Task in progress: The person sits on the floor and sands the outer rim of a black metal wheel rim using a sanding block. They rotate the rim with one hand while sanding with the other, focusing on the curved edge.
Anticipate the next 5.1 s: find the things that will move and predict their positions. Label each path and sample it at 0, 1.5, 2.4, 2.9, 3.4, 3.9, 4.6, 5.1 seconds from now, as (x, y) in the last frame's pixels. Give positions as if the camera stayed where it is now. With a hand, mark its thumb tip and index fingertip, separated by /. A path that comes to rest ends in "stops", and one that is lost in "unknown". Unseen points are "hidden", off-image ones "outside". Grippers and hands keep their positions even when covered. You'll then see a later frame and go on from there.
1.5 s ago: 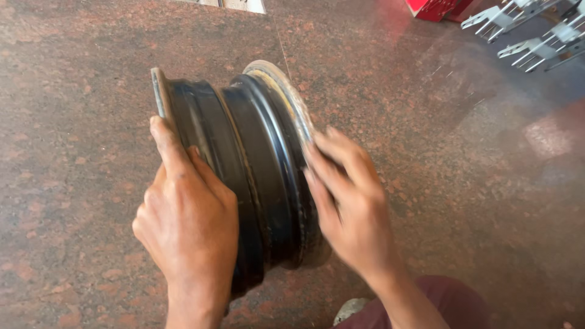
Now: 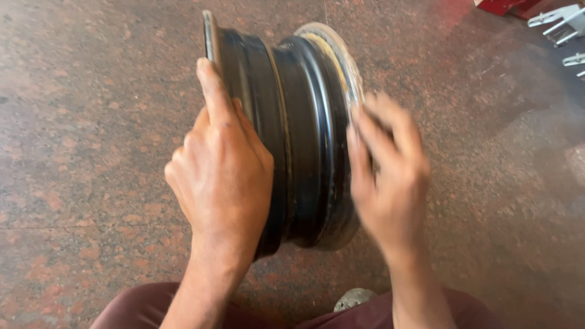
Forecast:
black metal wheel rim: (282, 137) (282, 170) (282, 154) (273, 144) (275, 136) (274, 123) (276, 134) (275, 123)
left hand: (226, 109)/(194, 69) (237, 190)/(196, 150) (244, 205)/(207, 169) (224, 138)/(185, 94) (222, 119)/(193, 77) (223, 125)/(189, 82) (226, 138)/(193, 92) (223, 129)/(187, 84)
right hand: (354, 132)/(355, 110) (345, 131)/(345, 109) (354, 136)/(357, 115) (351, 123)/(353, 101) (357, 151)/(357, 128) (353, 120)/(353, 100) (353, 144)/(354, 122) (363, 119)/(360, 101)

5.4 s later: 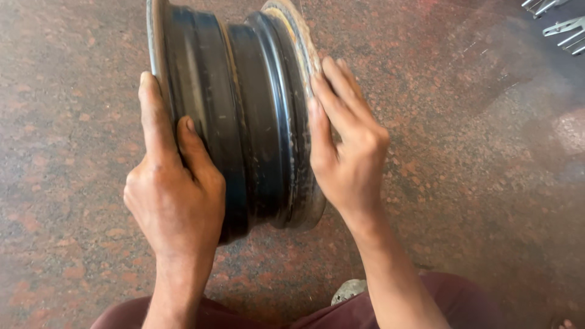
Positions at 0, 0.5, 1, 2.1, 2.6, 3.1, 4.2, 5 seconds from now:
black metal wheel rim: (236, 117) (235, 125) (238, 122) (247, 139) (249, 142) (241, 131) (244, 136) (240, 137)
maroon and blue sanding block: hidden (328, 134) hidden (388, 187) (356, 129) (355, 159) (357, 130) (383, 165)
left hand: (180, 129)/(138, 85) (187, 132)/(138, 83) (188, 128)/(140, 81) (193, 174)/(139, 125) (191, 150)/(185, 165) (188, 156)/(183, 172) (190, 158)/(184, 175) (192, 160)/(183, 172)
right hand: (319, 109)/(318, 88) (314, 131)/(314, 109) (307, 100)/(309, 76) (382, 182)/(373, 170) (341, 124)/(341, 127) (339, 138)/(338, 136) (342, 135)/(345, 132) (372, 153)/(371, 148)

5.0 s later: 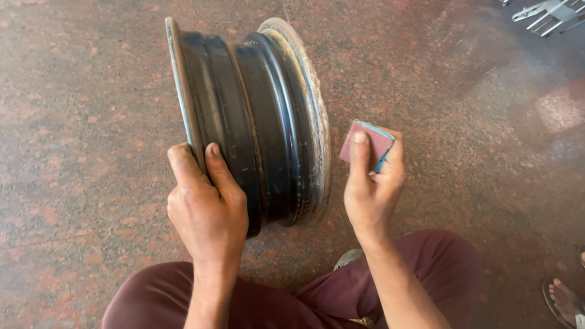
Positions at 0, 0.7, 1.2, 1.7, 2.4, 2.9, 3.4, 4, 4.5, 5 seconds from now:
black metal wheel rim: (250, 126) (252, 148) (252, 148) (252, 148) (252, 148) (244, 133) (243, 129) (242, 129) (241, 128) (240, 123)
maroon and blue sanding block: (367, 146) (353, 181) (360, 158) (352, 162) (347, 151) (337, 138) (340, 150) (339, 145) (334, 126) (338, 130)
left hand: (212, 147)/(204, 158) outside unknown
right hand: (358, 136)/(357, 133) (348, 176)/(345, 180) (352, 148)/(343, 139) (342, 152)/(336, 147) (331, 141)/(330, 144) (320, 129)/(323, 133) (321, 132)/(327, 139) (320, 126)/(325, 135) (318, 122)/(322, 130) (319, 118)/(324, 128)

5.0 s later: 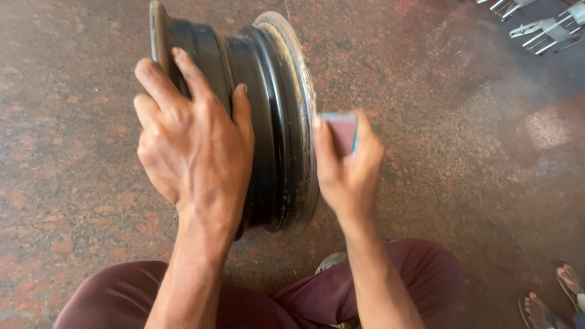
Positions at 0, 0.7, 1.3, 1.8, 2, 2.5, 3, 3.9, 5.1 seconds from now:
maroon and blue sanding block: (337, 135) (336, 138) (341, 169) (319, 130) (317, 120) (329, 134) (314, 153) (316, 116) (363, 116)
left hand: (236, 91)/(172, 56) (231, 91)/(168, 59) (234, 89)/(168, 55) (235, 98)/(170, 63) (235, 96)/(171, 64) (235, 101)/(174, 70) (234, 104)/(171, 72) (231, 113)/(172, 85) (196, 120)/(144, 81)
right hand: (319, 122)/(323, 133) (318, 119)/(328, 123) (324, 149)/(333, 144) (303, 121)/(308, 117) (302, 115)/(305, 109) (320, 126)/(314, 112) (298, 156)/(298, 129) (305, 116)/(302, 90) (375, 108)/(363, 96)

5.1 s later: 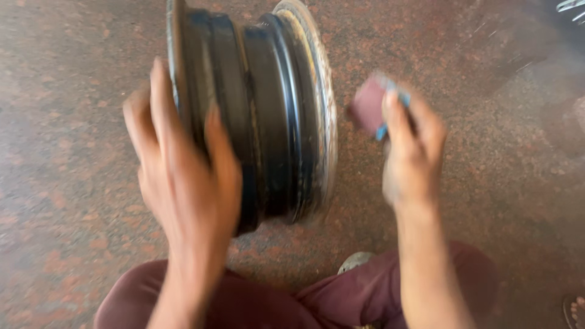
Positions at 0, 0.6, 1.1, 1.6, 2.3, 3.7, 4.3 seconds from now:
black metal wheel rim: (253, 115) (245, 136) (246, 126) (243, 126) (245, 122) (255, 130) (247, 122)
maroon and blue sanding block: (376, 106) (365, 145) (311, 74) (332, 30) (338, 139) hidden hidden
left hand: (207, 117)/(156, 80) (192, 104)/(137, 65) (211, 75)/(128, 37) (209, 76)/(129, 36) (209, 72)/(131, 23) (220, 67)/(156, 37) (208, 67)/(140, 27)
right hand: (389, 98)/(376, 85) (359, 127)/(354, 128) (296, 65)/(302, 60) (318, 9)/(322, 8) (318, 138)/(317, 116) (326, 87)/(318, 72) (320, 95)/(312, 82)

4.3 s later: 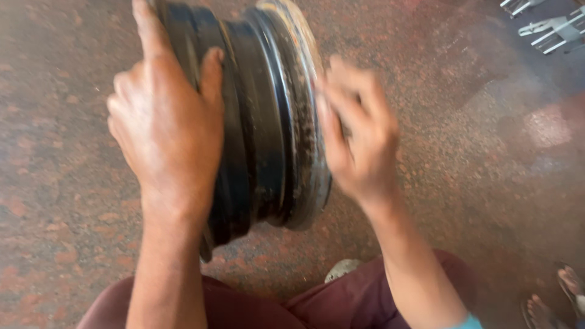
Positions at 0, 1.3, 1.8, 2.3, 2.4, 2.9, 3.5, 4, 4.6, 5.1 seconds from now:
black metal wheel rim: (242, 119) (235, 109) (237, 114) (237, 115) (233, 114) (239, 109) (234, 109) (231, 116) (233, 118) (238, 119)
maroon and blue sanding block: hidden hidden (331, 110) (326, 111) (325, 111) (331, 59) (327, 69) (335, 123) (336, 100) (353, 104)
left hand: (205, 56)/(132, 3) (200, 54)/(122, 0) (198, 50)/outside (200, 54)/(122, 2) (201, 53)/(122, 0) (203, 53)/outside (200, 52)/outside (193, 56)/outside (191, 61)/(109, 4) (201, 60)/(124, 6)
right hand: (323, 96)/(314, 81) (311, 79)/(305, 60) (313, 102)/(309, 81) (308, 93)/(305, 73) (308, 103)/(306, 84) (313, 82)/(309, 60) (311, 85)/(306, 63) (316, 113)/(311, 93) (318, 98)/(312, 79) (324, 66)/(316, 56)

